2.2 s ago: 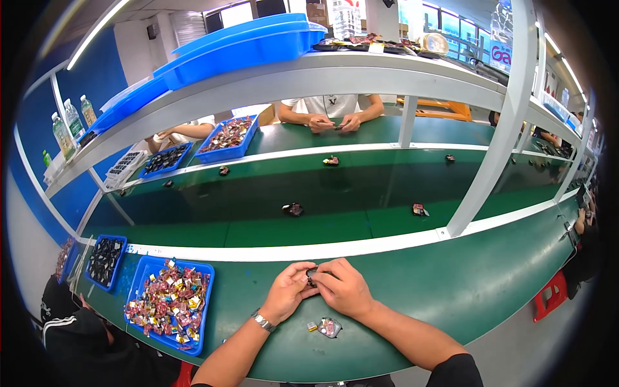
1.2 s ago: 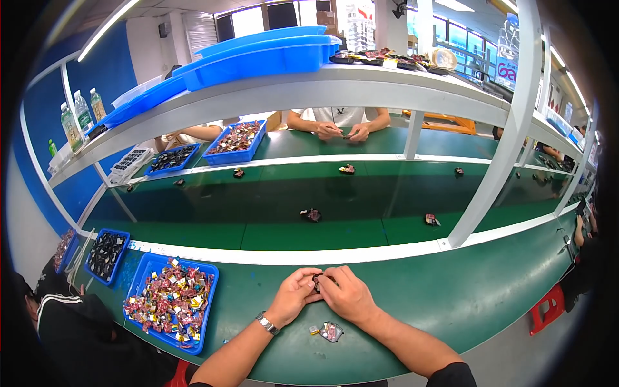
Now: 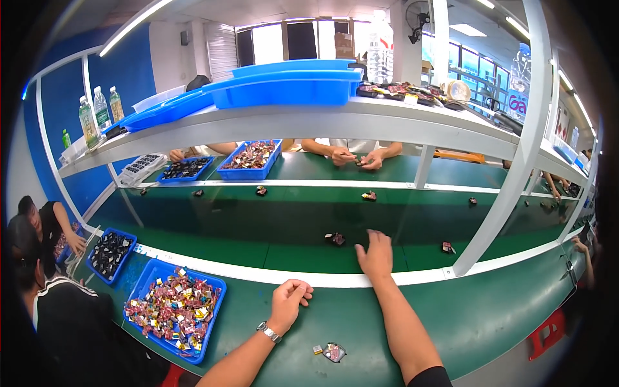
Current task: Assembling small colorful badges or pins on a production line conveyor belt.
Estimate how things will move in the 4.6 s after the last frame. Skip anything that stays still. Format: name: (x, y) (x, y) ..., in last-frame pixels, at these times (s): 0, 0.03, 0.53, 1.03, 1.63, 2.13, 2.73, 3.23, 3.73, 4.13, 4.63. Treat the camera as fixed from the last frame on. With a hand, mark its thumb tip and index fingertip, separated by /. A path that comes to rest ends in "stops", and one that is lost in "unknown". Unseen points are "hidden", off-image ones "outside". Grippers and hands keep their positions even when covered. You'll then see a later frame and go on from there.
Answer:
black casing with red circuit board: (337, 239) (337, 239) (359, 269) (340, 362) (315, 295) (327, 299) (339, 293) (344, 293) (348, 295) (346, 295) (341, 298)
left hand: (303, 286)/(307, 288) (303, 287)/(307, 289) (298, 287)/(302, 296) (329, 299)/(342, 300) (323, 303)/(331, 296) stops
right hand: (359, 248)/(370, 233) (352, 249)/(364, 232) (338, 269)/(350, 250) (337, 323)/(338, 292) (335, 317)/(338, 309) (336, 316)/(335, 310) (334, 315)/(333, 310) (331, 317)/(330, 308) stops

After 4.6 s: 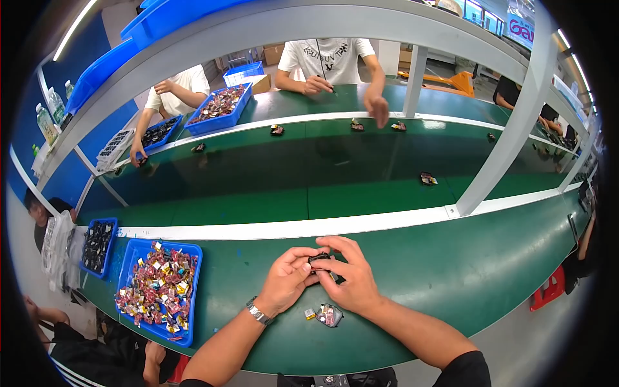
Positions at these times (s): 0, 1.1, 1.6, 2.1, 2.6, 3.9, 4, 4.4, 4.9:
black casing with red circuit board: (319, 263) (315, 263) (317, 265) (318, 265) (319, 269) (369, 202) stops
black casing with red circuit board: (330, 315) (330, 315) (330, 315) (330, 315) (330, 315) (316, 278) (313, 276) (313, 261) (319, 263)
left hand: (309, 263)/(317, 252) (311, 260)/(318, 249) (312, 261)/(318, 249) (313, 261)/(319, 249) (312, 260)/(315, 252) (311, 261)/(318, 265) (310, 263)/(322, 260) (307, 259)/(316, 248) (313, 265)/(321, 252)
right hand: (323, 272)/(317, 263) (326, 267)/(323, 261) (328, 268)/(326, 261) (326, 264)/(324, 257) (323, 262)/(322, 251) (328, 288)/(319, 258) (326, 284)/(314, 253) (326, 275)/(318, 260) (327, 275)/(324, 267)

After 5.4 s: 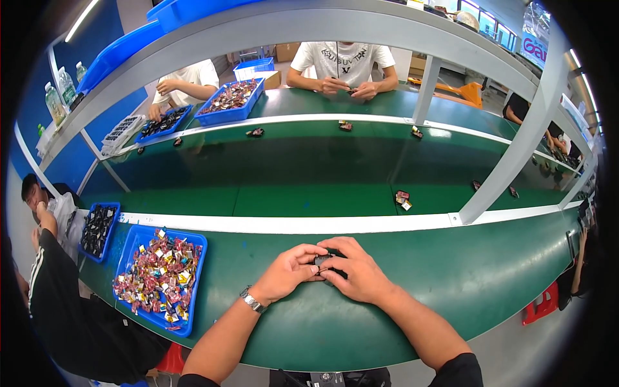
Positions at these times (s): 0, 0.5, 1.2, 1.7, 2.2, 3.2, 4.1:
right hand: (326, 275)/(325, 269) (325, 274)/(324, 267) (320, 272)/(317, 263) (322, 271)/(319, 262) (320, 271)/(318, 260) (327, 264)/(324, 257) (331, 263)/(327, 257)

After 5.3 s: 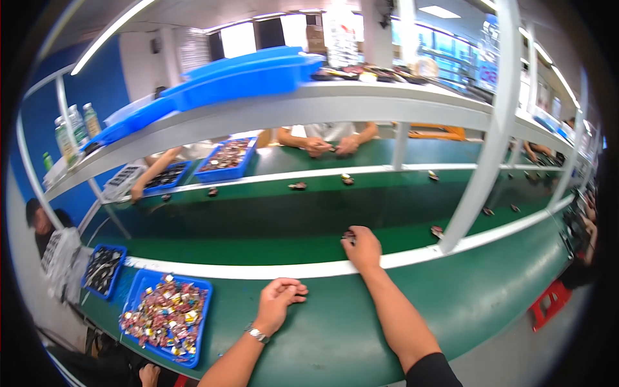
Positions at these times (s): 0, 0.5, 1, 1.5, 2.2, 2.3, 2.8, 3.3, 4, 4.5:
black casing with red circuit board: (436, 231) hidden hidden hidden (262, 225) (272, 220) (281, 216) (306, 232) (319, 236) (319, 236)
black casing with red circuit board: (349, 237) (369, 236) stops
left hand: (290, 288)/(294, 285) (295, 293)/(300, 290) (304, 289)/(311, 287) (303, 291)/(309, 288) (297, 295)/(303, 294) (296, 296)/(301, 295) (295, 297)/(300, 295) (292, 294)/(298, 291) (290, 294)/(296, 291) (262, 284)/(255, 297)
right hand: (341, 242)/(347, 232) (419, 228)/(421, 224) (437, 219)/(436, 217) (433, 222)/(435, 216) (287, 242)/(285, 207) (285, 240)/(284, 205) (283, 240)/(284, 205) (301, 238)/(308, 225) (365, 199)/(362, 219) (345, 209)/(350, 215)

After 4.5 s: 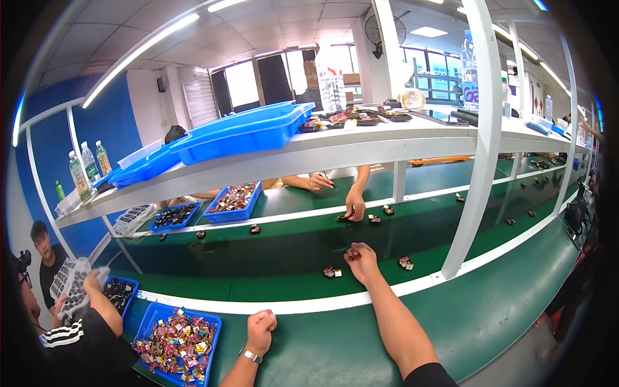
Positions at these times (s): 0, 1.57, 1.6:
left hand: (274, 317)/(267, 329) (272, 324)/(280, 329) (273, 326)/(282, 330)
right hand: (353, 245)/(358, 250) (346, 251)/(342, 255) (344, 252)/(340, 254)

